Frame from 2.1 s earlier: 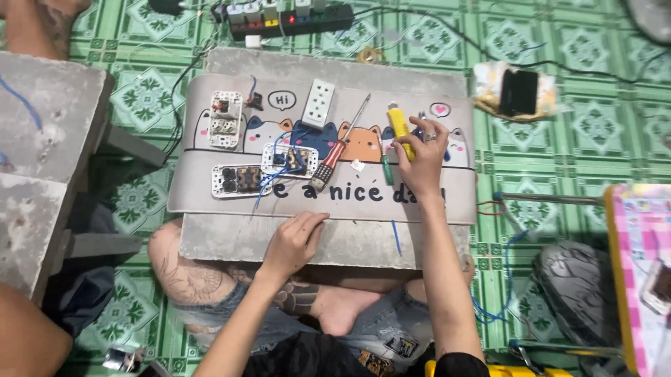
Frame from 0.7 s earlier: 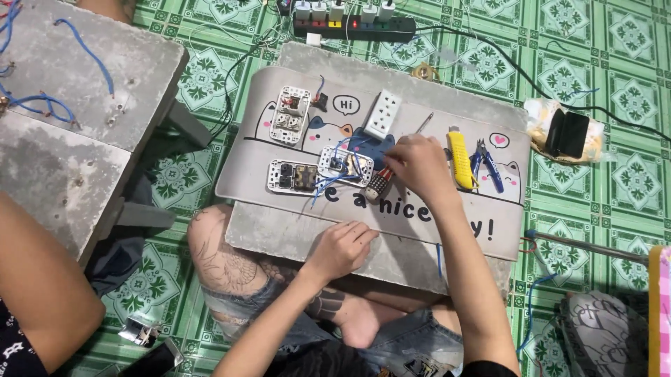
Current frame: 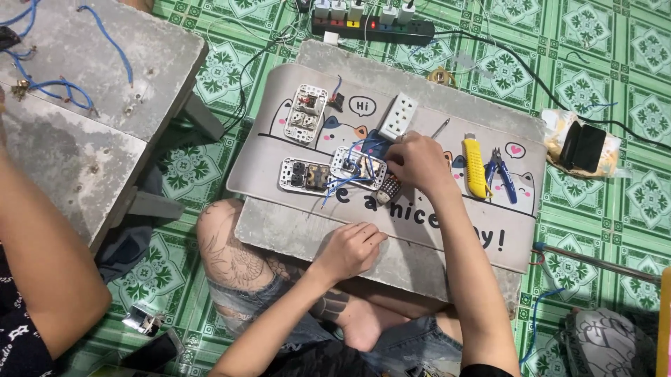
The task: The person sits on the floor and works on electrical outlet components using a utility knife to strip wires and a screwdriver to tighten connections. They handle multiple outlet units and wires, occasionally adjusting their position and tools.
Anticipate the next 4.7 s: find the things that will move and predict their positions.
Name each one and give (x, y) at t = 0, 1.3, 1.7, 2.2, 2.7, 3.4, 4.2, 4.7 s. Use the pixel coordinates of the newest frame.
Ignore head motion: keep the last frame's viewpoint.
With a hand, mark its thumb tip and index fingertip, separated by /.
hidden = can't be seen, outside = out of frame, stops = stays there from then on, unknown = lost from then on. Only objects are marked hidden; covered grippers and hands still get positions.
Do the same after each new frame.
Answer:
left hand: (378, 236)/(381, 238) (405, 255)/(383, 256) (387, 242)/(391, 244) (407, 188)/(419, 174) (402, 182)/(412, 181) (406, 188)/(413, 188) (404, 189)/(413, 187) (402, 188)/(412, 178)
right hand: (391, 162)/(391, 157) (488, 194)/(491, 201) (481, 186)/(480, 191) (449, 203)/(457, 196) (469, 199)/(467, 196) (455, 204)/(457, 202) (499, 190)/(502, 182) (470, 182)/(482, 174)

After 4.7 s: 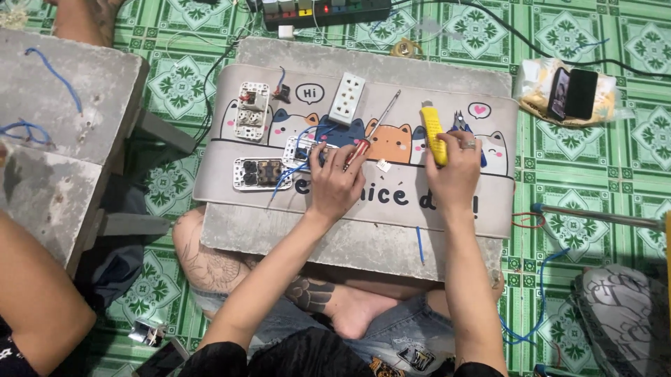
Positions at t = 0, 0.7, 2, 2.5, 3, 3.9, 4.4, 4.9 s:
yellow utility knife: (434, 134) (442, 134) (456, 124) (462, 124) (466, 125) (487, 127) (491, 129) (437, 141)
left hand: (358, 166)/(364, 155) (359, 165)/(359, 142) (357, 164)/(362, 148) (358, 165)/(362, 151) (362, 168)/(365, 163) (407, 183)/(410, 184) (405, 183)/(413, 186) (399, 208)/(402, 206)
right hand: (429, 149)/(438, 138) (441, 147)/(451, 130) (459, 137)/(464, 122) (466, 136)/(470, 119) (467, 138)/(483, 121) (494, 139)/(499, 129) (503, 138)/(506, 129) (442, 153)/(449, 139)

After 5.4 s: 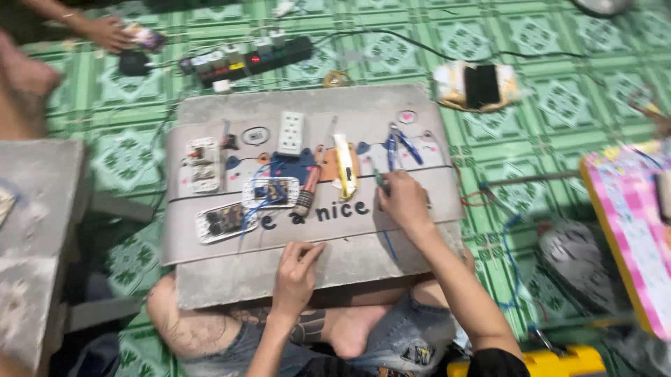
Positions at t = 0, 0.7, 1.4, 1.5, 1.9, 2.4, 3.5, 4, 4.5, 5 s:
yellow utility knife: (345, 165) (345, 165) (357, 161) (390, 153) (395, 170) (373, 183) (361, 182) (354, 174) (356, 175) (480, 237)
red-handled long screwdriver: (315, 171) (315, 171) (315, 170) (316, 169) (316, 167) (317, 164) (361, 169) (364, 169) (377, 164) (372, 174)
left hand: (313, 261)/(323, 244) (310, 240)/(315, 230) (310, 216)/(318, 209) (308, 213)/(315, 206) (304, 208)/(311, 201) (303, 206)/(311, 199) (322, 214)/(330, 213) (313, 210)/(322, 207) (314, 210)/(322, 207) (317, 215)/(325, 212)
right hand: (382, 190)/(386, 179) (640, 234)/(662, 224) (367, 174)/(358, 171) (393, 169)/(398, 157) (399, 173)/(406, 164) (365, 187)/(373, 180) (359, 189)/(349, 181) (348, 186)/(343, 172) (353, 189)/(349, 174) (467, 250)/(466, 237)

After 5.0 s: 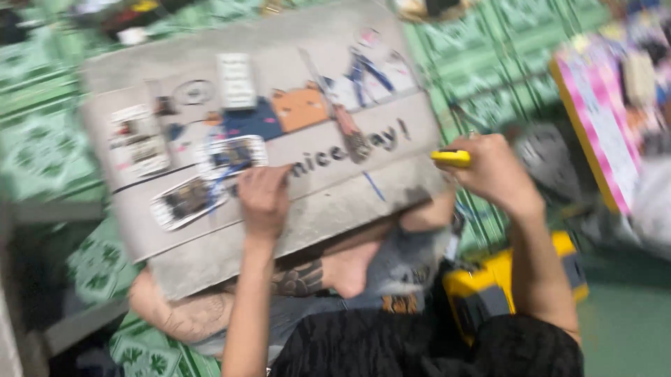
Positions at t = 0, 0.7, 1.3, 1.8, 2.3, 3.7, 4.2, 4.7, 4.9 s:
yellow utility knife: (457, 158) (589, 305) (399, 156) (321, 145) (190, 137) (315, 160) (304, 192) (316, 191) (340, 177)
red-handled long screwdriver: (340, 112) (340, 112) (340, 112) (307, 97) (181, 117) (132, 147) stops
left hand: (284, 171)/(291, 166) (307, 195)/(322, 182) (274, 178)/(283, 172) (261, 181)/(269, 182) (269, 187)/(272, 197) (251, 181)/(256, 178) (245, 183)/(247, 180) stops
right hand: (447, 174)/(445, 161) (567, 321)/(584, 325) (383, 156)/(387, 138) (302, 153)/(317, 135) (168, 157)/(197, 135) (313, 164)/(314, 150) (303, 198)/(304, 183) (313, 197)/(313, 184) (335, 178)/(334, 168)

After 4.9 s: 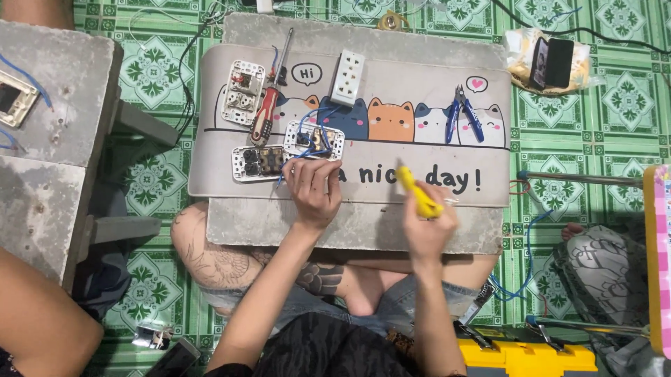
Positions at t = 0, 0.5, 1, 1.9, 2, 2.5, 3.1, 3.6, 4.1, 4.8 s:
yellow utility knife: (417, 192) (430, 200) (435, 197) (439, 193) (408, 198) (393, 205) (387, 215) (434, 216) (517, 218) (457, 198)
right hand: (412, 191)/(417, 182) (423, 201)/(429, 192) (428, 197)/(434, 189) (431, 191)/(437, 184) (401, 197)/(406, 189) (387, 206)/(391, 197) (382, 218)/(384, 208) (424, 220)/(429, 212) (507, 215)/(518, 210) (447, 202)/(459, 194)

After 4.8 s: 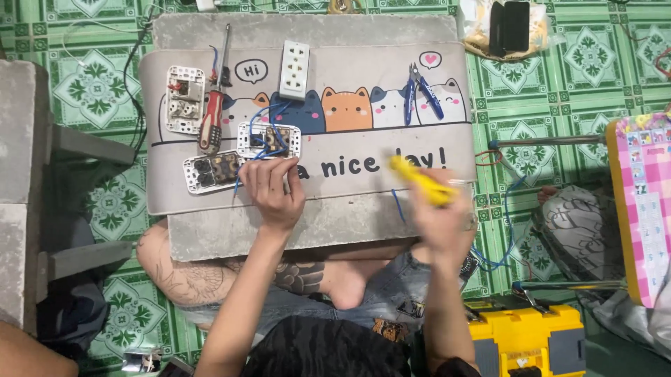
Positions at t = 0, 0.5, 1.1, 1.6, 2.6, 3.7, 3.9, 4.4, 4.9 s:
yellow utility knife: (421, 180) (486, 182) (495, 180) (498, 177) (490, 177) (385, 169) (484, 183) (352, 159) (344, 160)
right hand: (412, 186)/(422, 175) (476, 178)/(486, 172) (484, 178)/(499, 172) (490, 174)/(502, 168) (485, 172)/(500, 169) (380, 171)/(395, 162) (476, 175)/(489, 175) (346, 160)/(357, 151) (338, 160)/(348, 152)

